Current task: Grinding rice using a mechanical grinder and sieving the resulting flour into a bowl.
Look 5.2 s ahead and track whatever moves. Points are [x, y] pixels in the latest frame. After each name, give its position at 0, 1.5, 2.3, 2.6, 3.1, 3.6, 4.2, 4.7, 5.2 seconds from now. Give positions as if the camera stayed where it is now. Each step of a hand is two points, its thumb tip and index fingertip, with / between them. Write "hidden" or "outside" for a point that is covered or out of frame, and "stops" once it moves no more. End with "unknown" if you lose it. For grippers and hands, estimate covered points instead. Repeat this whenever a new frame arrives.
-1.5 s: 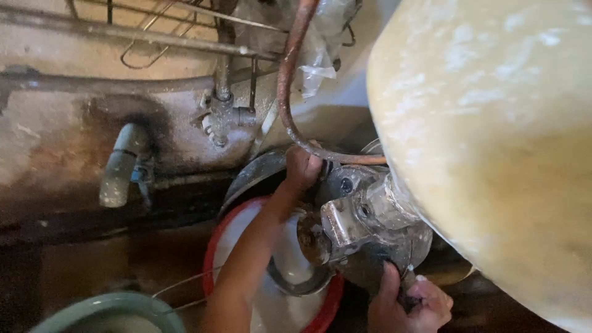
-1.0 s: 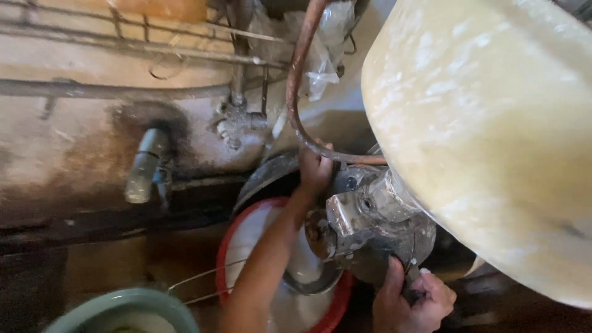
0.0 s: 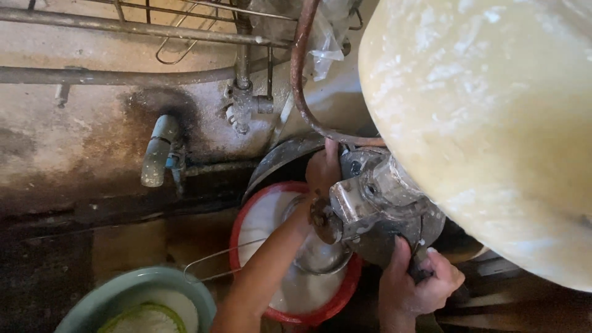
metal sieve with wire handle: [316, 250] [316, 250] [316, 250] [316, 250] [316, 250] [316, 250] [316, 250] [310, 233] [315, 246]
left hand: [331, 137]/[344, 162] [343, 164]/[338, 135] [341, 155]/[337, 167] [346, 159]/[326, 174] [344, 155]/[334, 179] [201, 188]/[206, 188] [100, 308]/[103, 301] [175, 308]/[183, 292] unknown
right hand: [402, 240]/[434, 253] [412, 250]/[437, 272] [402, 240]/[424, 254] [404, 240]/[424, 252] [403, 240]/[424, 251] [351, 295]/[348, 297] [272, 247]/[272, 246] [271, 230]/[274, 237] [286, 248]/[280, 260]

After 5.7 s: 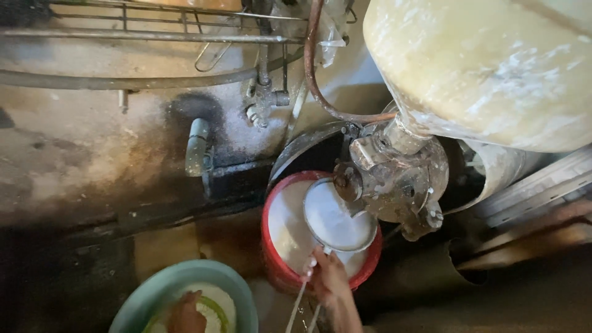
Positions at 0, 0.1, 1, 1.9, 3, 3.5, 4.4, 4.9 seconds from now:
metal sieve with wire handle: [337, 218] [338, 220] [354, 226] [360, 226] [357, 228] [352, 226] stops
left hand: [196, 309]/[198, 293] [192, 315]/[188, 308] [300, 189]/[275, 174] [310, 192]/[290, 173] [308, 191]/[290, 174] [305, 191]/[288, 174] stops
right hand: [314, 246]/[313, 250] [317, 249]/[320, 255] [338, 260]/[340, 266] [341, 258]/[340, 263] [336, 260]/[339, 270] [334, 257]/[334, 263] stops

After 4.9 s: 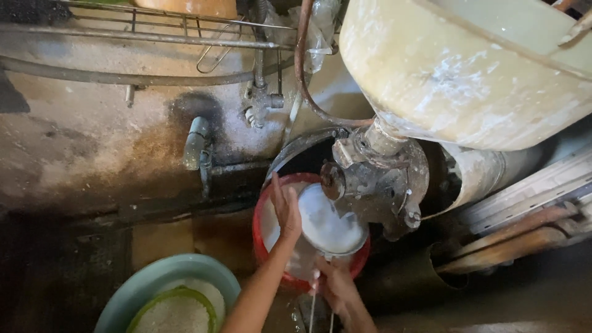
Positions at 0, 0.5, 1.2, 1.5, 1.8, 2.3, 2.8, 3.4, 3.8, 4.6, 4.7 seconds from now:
left hand: [290, 189]/[275, 174] [287, 188]/[273, 173] [289, 188]/[274, 173] [288, 188]/[274, 173] [293, 190]/[278, 174] [288, 188]/[275, 173] [291, 188]/[277, 174] [300, 326]/[279, 266] [281, 298]/[273, 259] [266, 305]/[270, 267] [264, 306]/[269, 269]
right hand: [314, 255]/[316, 261] [312, 262]/[314, 264] [314, 254]/[314, 265] [314, 257]/[315, 263] [315, 257]/[314, 261] [315, 256]/[316, 265] [315, 256]/[316, 263] [297, 248]/[298, 250] [293, 240]/[293, 247] [311, 239]/[300, 233] [306, 234]/[297, 227]

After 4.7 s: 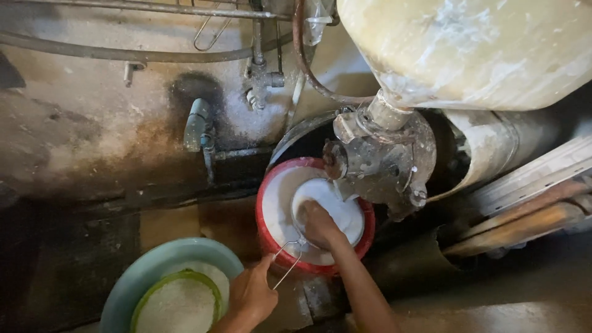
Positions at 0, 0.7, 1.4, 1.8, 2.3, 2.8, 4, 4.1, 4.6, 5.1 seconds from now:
metal sieve with wire handle: [327, 215] [329, 213] [329, 215] [327, 212] [326, 210] [322, 207] stops
left hand: [266, 290]/[272, 255] [268, 289]/[272, 248] [267, 290]/[271, 250] [265, 288]/[270, 248] [264, 285]/[269, 246] [260, 285]/[265, 244] [258, 282]/[263, 243] [258, 283]/[263, 243] [256, 282]/[264, 243] [254, 280]/[265, 240]
right hand: [311, 221]/[301, 214] [321, 220]/[314, 205] [320, 216]/[320, 206] [311, 205]/[307, 189] [317, 212]/[312, 194] [314, 203]/[315, 183] [304, 205]/[304, 186] [303, 201]/[303, 182] [314, 215]/[308, 196] [312, 204]/[316, 182]

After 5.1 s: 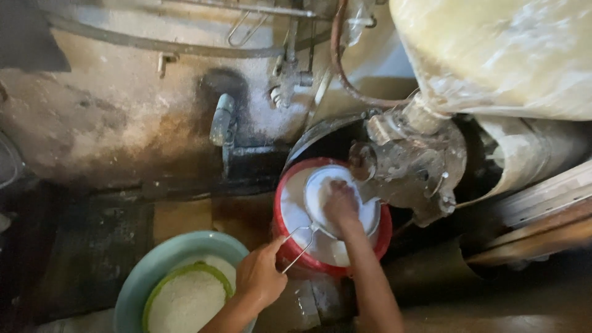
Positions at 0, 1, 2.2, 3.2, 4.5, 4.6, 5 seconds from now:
left hand: [273, 275]/[285, 237] [275, 276]/[284, 237] [274, 279]/[285, 241] [275, 278]/[284, 240] [276, 274]/[288, 240] [273, 271]/[285, 240] [305, 267]/[302, 251]
right hand: [329, 204]/[334, 182] [331, 215]/[334, 215] [321, 203]/[318, 187] [328, 198]/[327, 186] [321, 203]/[320, 188] [323, 199]/[322, 189] [322, 207]/[323, 193]

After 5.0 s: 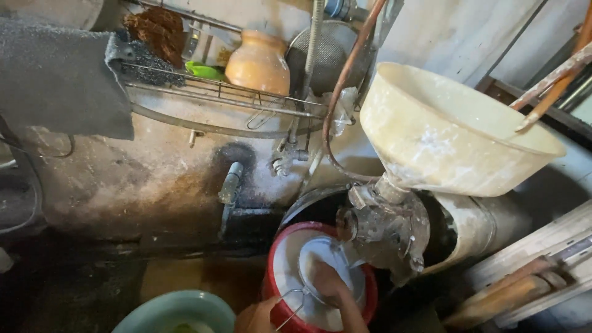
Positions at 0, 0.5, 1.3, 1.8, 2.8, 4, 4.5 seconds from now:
metal sieve with wire handle: [330, 272] [334, 268] [329, 262] [333, 265] [326, 265] [330, 257] [329, 259]
left hand: [295, 321]/[292, 307] [273, 330]/[281, 294] [263, 326]/[276, 290] [263, 327]/[280, 290] [261, 326]/[275, 291] [269, 322]/[280, 287] [267, 325]/[277, 287]
right hand: [312, 270]/[314, 256] [323, 273]/[329, 259] [321, 275]/[328, 250] [323, 276]/[323, 262] [333, 276]/[327, 260] [332, 279]/[336, 258] [320, 275]/[320, 262]

